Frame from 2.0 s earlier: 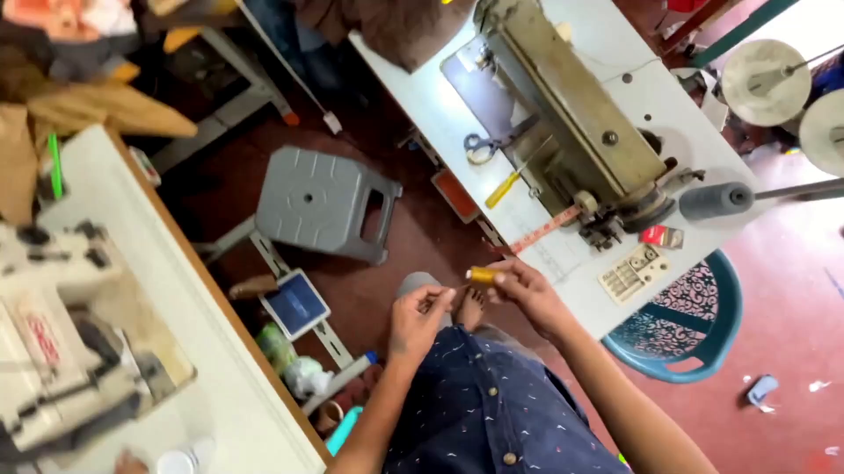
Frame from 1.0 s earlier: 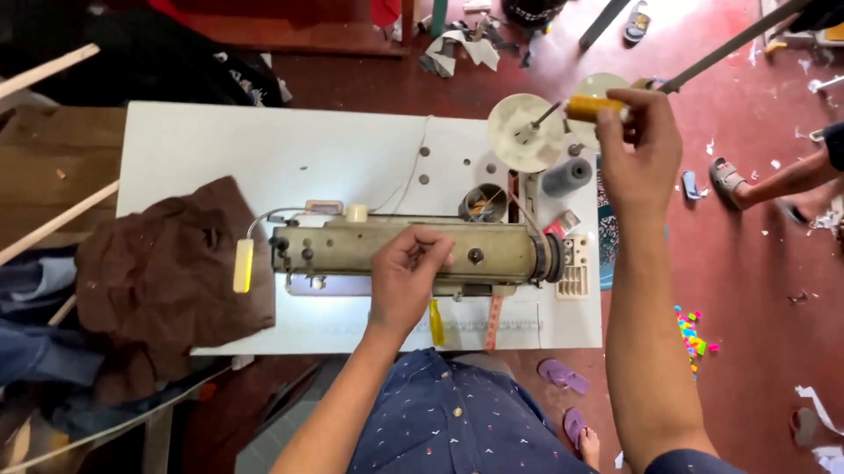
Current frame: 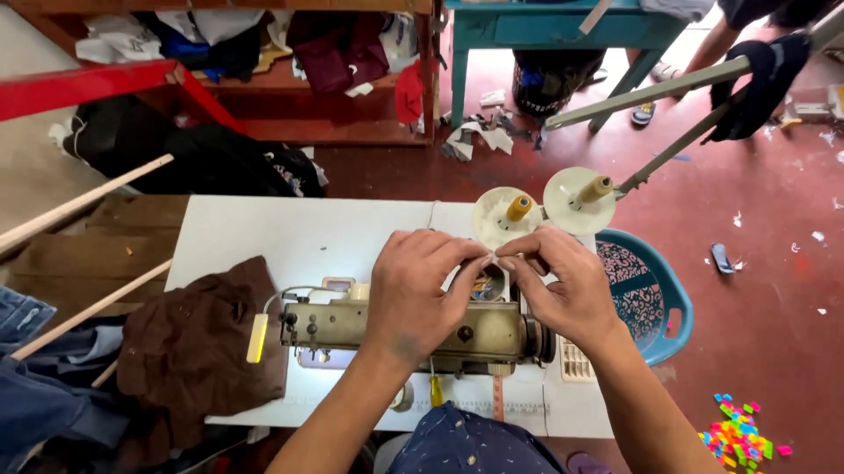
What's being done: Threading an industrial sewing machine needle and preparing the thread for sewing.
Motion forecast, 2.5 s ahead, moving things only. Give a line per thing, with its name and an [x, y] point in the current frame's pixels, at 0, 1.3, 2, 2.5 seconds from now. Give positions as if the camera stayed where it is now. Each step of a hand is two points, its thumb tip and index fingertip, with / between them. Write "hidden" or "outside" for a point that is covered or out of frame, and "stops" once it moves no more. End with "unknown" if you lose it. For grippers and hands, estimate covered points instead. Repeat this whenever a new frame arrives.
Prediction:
thin strand of golden sewing thread: [493, 254] [529, 195] [544, 154] [556, 129]
left hand: [485, 257]/[487, 256] [493, 205]/[499, 204] [503, 176]/[504, 166] [542, 120]/[551, 109]
right hand: [504, 257]/[496, 252] [562, 191]/[562, 186] [576, 145]/[575, 148] [569, 136]/[568, 137]

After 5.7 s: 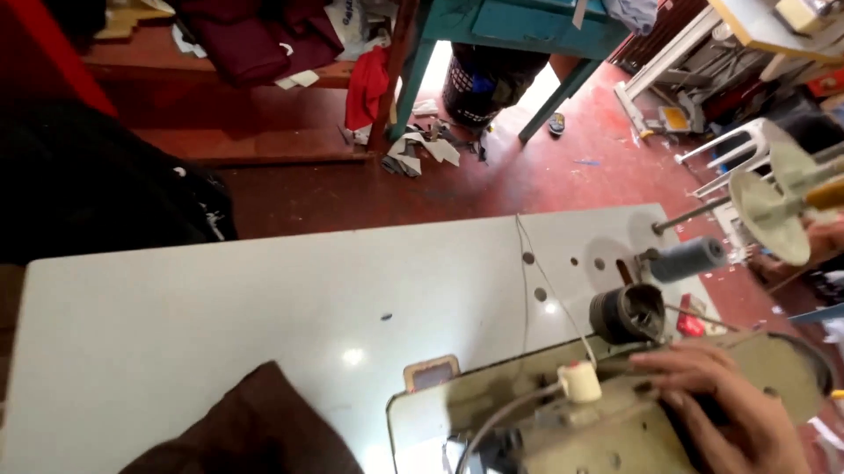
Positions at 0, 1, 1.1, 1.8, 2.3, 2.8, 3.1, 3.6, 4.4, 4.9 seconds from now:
right hand: [668, 386]/[652, 380] outside outside outside outside outside outside outside outside outside

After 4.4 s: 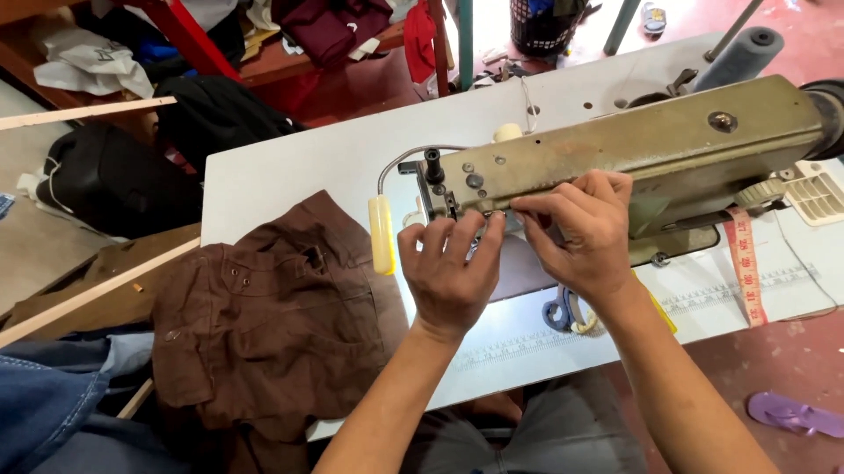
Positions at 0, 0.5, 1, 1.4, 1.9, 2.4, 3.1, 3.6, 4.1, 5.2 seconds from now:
thin strand of golden sewing thread: [508, 208] [486, 249] [483, 227] [480, 224] [481, 222] [498, 292] [495, 275] [495, 253] [485, 252] [476, 280]
left hand: [496, 215]/[500, 222] [486, 259]/[490, 265] [472, 244]/[462, 225] [468, 234]/[466, 227] [446, 237]/[467, 236] [494, 304]/[497, 305] [493, 279]/[497, 287] [490, 264]/[496, 270] [471, 259]/[475, 262] [476, 269]/[465, 263]
right hand: [519, 208]/[511, 203] [503, 268]/[498, 248] [503, 228]/[503, 227] [496, 226]/[496, 225] [500, 231]/[495, 223] [498, 280]/[497, 284] [510, 267]/[494, 268] [504, 244]/[506, 245] [499, 240]/[498, 244] [471, 311]/[479, 313]

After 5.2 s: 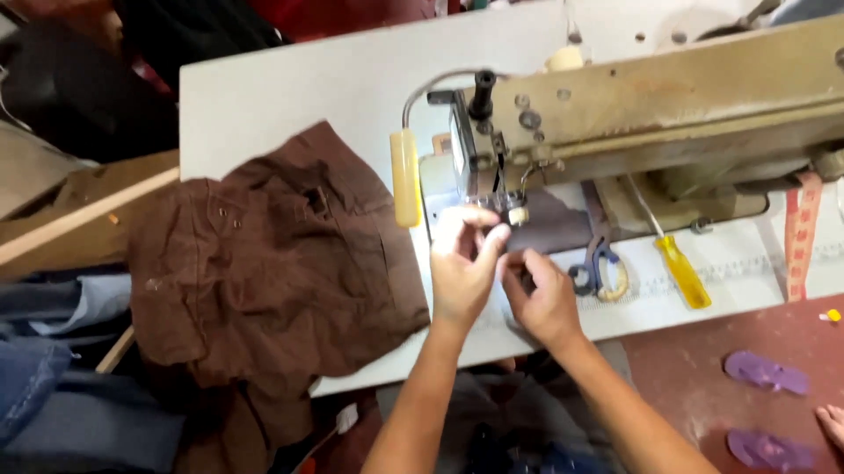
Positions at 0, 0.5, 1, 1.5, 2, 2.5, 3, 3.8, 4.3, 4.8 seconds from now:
thin strand of golden sewing thread: [504, 237] [473, 230] [476, 278] [430, 299] [441, 286] [521, 191] stops
left hand: [507, 225]/[495, 217] [461, 212]/[450, 212] [475, 281]/[459, 275] [411, 306]/[397, 300] [394, 298]/[388, 285] [432, 289]/[428, 281] [481, 259]/[475, 251] [485, 244]/[481, 223] [500, 234]/[491, 207] [495, 237]/[486, 212]
right hand: [493, 269]/[501, 273] [490, 269]/[494, 271] [501, 273]/[506, 244] [454, 288]/[447, 285] [497, 282]/[496, 286] [533, 184]/[532, 186] stops

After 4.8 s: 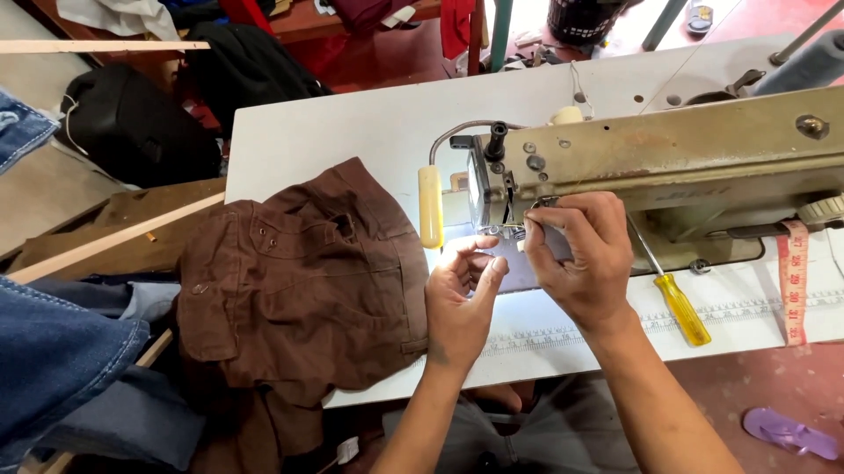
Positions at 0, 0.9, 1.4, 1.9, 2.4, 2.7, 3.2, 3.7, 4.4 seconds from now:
thin strand of golden sewing thread: [524, 215] [526, 213] [519, 216] [511, 215] [506, 251] [507, 241] [506, 233] [479, 262] [479, 266]
left hand: [500, 259]/[493, 237] [503, 267]/[497, 246] [506, 258]/[502, 236] [507, 229]/[504, 214] [474, 245]/[489, 255] [488, 236]/[481, 219] [487, 234]/[495, 234] [466, 271]/[473, 281] [468, 291]/[475, 288]
right hand: [537, 214]/[531, 214] [541, 213]/[535, 212] [531, 216]/[529, 215] [523, 214]/[521, 214] [522, 275]/[521, 273] [524, 251]/[522, 251] [519, 247]/[522, 241] [494, 268]/[484, 259] [485, 231]/[484, 250]

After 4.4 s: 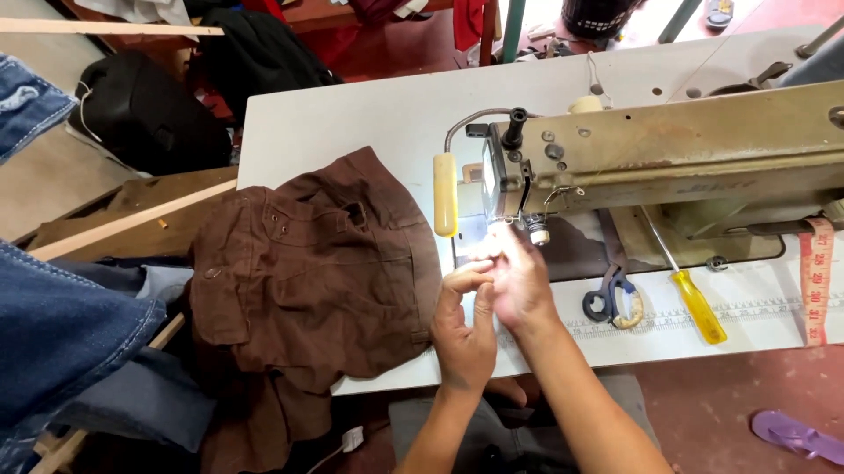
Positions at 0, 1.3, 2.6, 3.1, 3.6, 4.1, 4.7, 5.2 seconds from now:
thin strand of golden sewing thread: [494, 261] [491, 249] [497, 232] [504, 239] [502, 234] stops
left hand: [484, 285]/[491, 283] [488, 251]/[488, 256] [497, 233]/[496, 236] [503, 237]/[501, 238] [500, 237]/[499, 237] [491, 236]/[492, 241] [490, 235]/[490, 242] [492, 229]/[493, 229]
right hand: [500, 225]/[499, 244] [537, 314]/[535, 315] [518, 323]/[518, 321] [515, 260]/[523, 266] [509, 232]/[515, 239] [519, 235]/[518, 237] [512, 237]/[517, 237] [503, 232]/[513, 236]

